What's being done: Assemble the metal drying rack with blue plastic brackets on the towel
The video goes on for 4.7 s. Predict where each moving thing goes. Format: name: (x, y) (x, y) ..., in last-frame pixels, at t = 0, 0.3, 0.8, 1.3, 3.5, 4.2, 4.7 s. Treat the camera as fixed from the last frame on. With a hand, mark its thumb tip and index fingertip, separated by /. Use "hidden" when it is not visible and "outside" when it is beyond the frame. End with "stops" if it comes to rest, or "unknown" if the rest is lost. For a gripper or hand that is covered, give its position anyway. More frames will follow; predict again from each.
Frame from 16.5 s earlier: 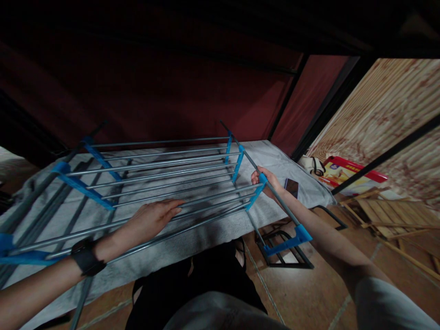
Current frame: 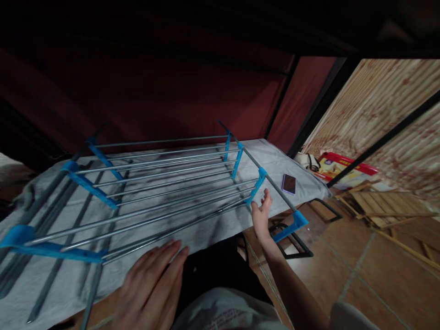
metal drying rack with blue brackets: (172, 188) (173, 187) (175, 185) (176, 187) (182, 191) (181, 194) (182, 195)
right hand: (254, 203)/(264, 189) (261, 187)/(261, 176) (260, 184)/(264, 171) (259, 185)/(264, 172) (255, 192)/(265, 181) (199, 235)/(187, 229) (195, 228)/(185, 226)

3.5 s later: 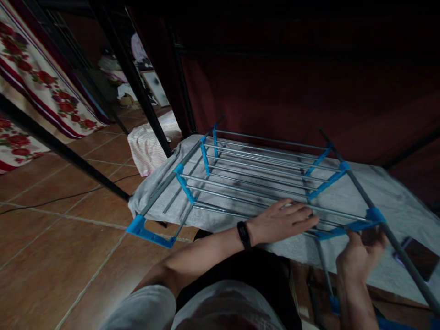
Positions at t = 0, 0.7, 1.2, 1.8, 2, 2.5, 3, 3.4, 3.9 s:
left hand: (296, 227)/(313, 223) (211, 219)/(211, 217) unknown
right hand: (350, 229)/(376, 225) (257, 229)/(249, 217) (256, 221)/(248, 214) (257, 219)/(249, 212) (258, 220)/(249, 212) (238, 216)/(229, 206) (190, 200)/(191, 196) stops

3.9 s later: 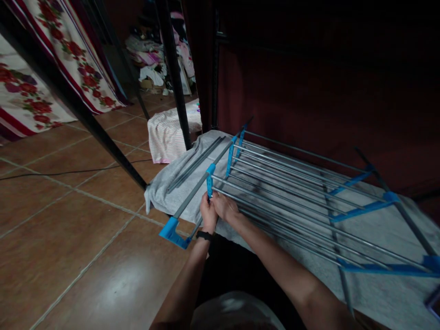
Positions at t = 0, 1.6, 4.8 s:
metal drying rack with blue brackets: (282, 198) (282, 199) (286, 188)
right hand: (210, 200)/(211, 197) (214, 200)/(212, 201) (262, 233)/(256, 223)

